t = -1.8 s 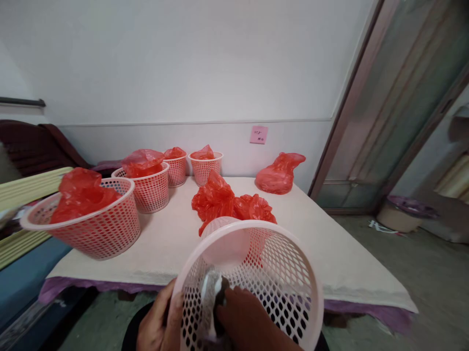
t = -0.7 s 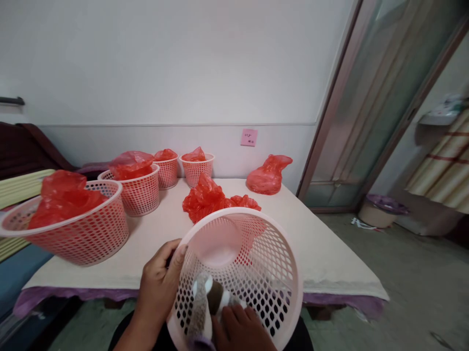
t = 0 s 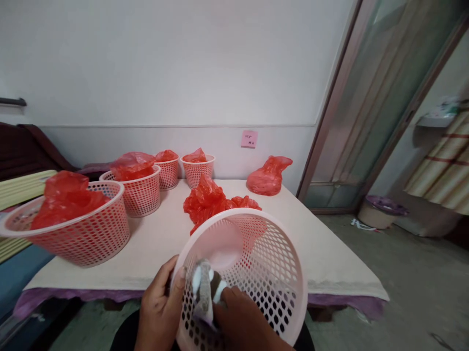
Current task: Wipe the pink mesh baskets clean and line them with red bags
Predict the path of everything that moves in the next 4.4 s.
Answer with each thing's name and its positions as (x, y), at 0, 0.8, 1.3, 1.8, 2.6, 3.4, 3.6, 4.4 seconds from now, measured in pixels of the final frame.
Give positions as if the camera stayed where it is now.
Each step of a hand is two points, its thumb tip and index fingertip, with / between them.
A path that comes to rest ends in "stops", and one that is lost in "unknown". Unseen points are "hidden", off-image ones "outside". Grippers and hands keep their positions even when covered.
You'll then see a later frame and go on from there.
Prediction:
empty pink mesh basket: (237, 271) (235, 283) (233, 278) (226, 274) (220, 282) (223, 276) (222, 273) (226, 274)
striped cleaning cloth: (207, 291) (223, 273) (221, 318) (228, 318) (219, 282) (199, 296) (212, 293) (200, 279)
left hand: (183, 271)/(182, 256) (188, 270)/(193, 252) (184, 265)/(188, 247) (179, 250)/(181, 238) (170, 271)/(174, 253) (176, 268)/(179, 251) stops
right hand: (217, 316)/(208, 309) (232, 283)/(232, 281) (237, 325)/(241, 329) (226, 340)/(229, 344) (232, 281)/(230, 282) (218, 320)/(203, 312) (225, 302)/(216, 299) (197, 278)/(187, 269)

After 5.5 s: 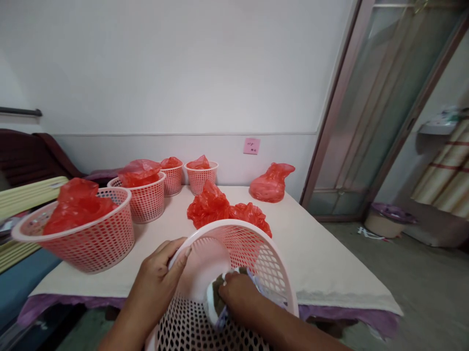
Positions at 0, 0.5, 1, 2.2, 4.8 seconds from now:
empty pink mesh basket: (221, 285) (221, 280) (235, 272) (248, 287) (240, 289)
striped cleaning cloth: (220, 297) (199, 328) hidden (228, 300) (228, 284)
left hand: (189, 248)/(193, 236) (192, 239)/(196, 229) (194, 246)/(193, 237) (207, 261)/(211, 245) (195, 292)/(201, 272)
right hand: (229, 299)/(226, 298) outside unknown

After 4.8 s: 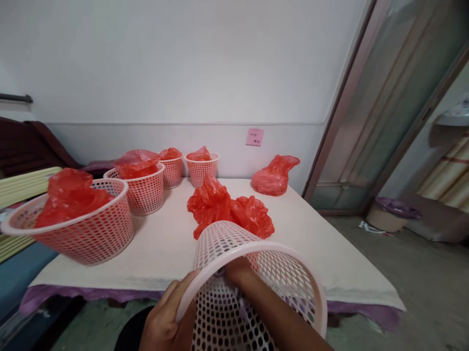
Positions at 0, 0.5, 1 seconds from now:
empty pink mesh basket: (243, 291) (238, 286) (235, 285)
striped cleaning cloth: (229, 279) (211, 269) hidden
left hand: (194, 293)/(201, 272) (187, 288)/(194, 271) (186, 287)/(191, 269)
right hand: (218, 277)/(214, 262) (209, 277)/(211, 272) (218, 242)/(218, 233)

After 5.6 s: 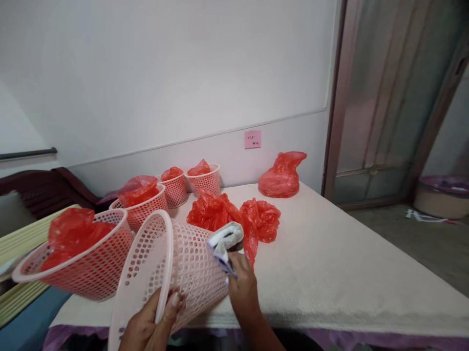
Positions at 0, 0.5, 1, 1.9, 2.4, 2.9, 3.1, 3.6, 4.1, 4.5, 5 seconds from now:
empty pink mesh basket: (174, 273) (170, 279) (165, 288) (171, 273) (175, 276) (175, 274) (175, 270) (182, 270) (181, 270) (182, 271) (194, 270)
striped cleaning cloth: (226, 246) (229, 264) (230, 280) (226, 287) (238, 285) (240, 274) (216, 282) (234, 280) (222, 288) (224, 288) (248, 277)
left hand: (178, 299)/(183, 286) (182, 274)/(185, 267) (206, 306)/(204, 277) (209, 251)/(215, 250) unknown
right hand: (232, 273)/(224, 253) (232, 285)/(224, 264) (231, 278)/(227, 261) (205, 314)/(219, 277) (230, 286)/(228, 267) (238, 269)/(236, 257) (209, 319)/(204, 287) (233, 276)/(231, 265) (198, 325)/(226, 301) (206, 313)/(224, 287) (241, 285)/(244, 260)

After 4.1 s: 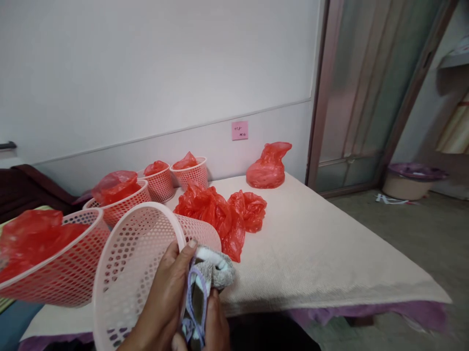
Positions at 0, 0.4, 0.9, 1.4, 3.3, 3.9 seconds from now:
empty pink mesh basket: (154, 271) (156, 272) (171, 269) (158, 274) (170, 264) (171, 260)
striped cleaning cloth: (204, 283) (207, 282) (229, 270) (231, 265) (230, 275) (230, 265)
right hand: (179, 324)/(208, 296) (188, 310)/(206, 281) (221, 280)/(226, 253) (230, 255)/(229, 245) (221, 278)/(224, 253) (225, 261)/(224, 251)

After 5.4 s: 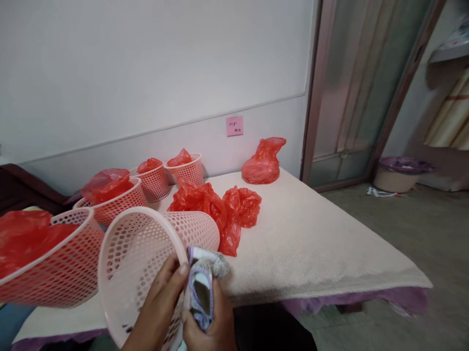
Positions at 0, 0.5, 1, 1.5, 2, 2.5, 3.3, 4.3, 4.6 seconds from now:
empty pink mesh basket: (156, 269) (154, 271) (160, 259) (166, 262) (157, 269) (156, 267) (162, 260) (156, 264) (157, 267)
striped cleaning cloth: (204, 283) (216, 270) (225, 263) (212, 276) (205, 281) (198, 285) (229, 263) (183, 290) (183, 288)
right hand: (187, 309)/(202, 279) (204, 286)/(207, 258) (222, 255)/(221, 245) (214, 268)/(212, 253) unknown

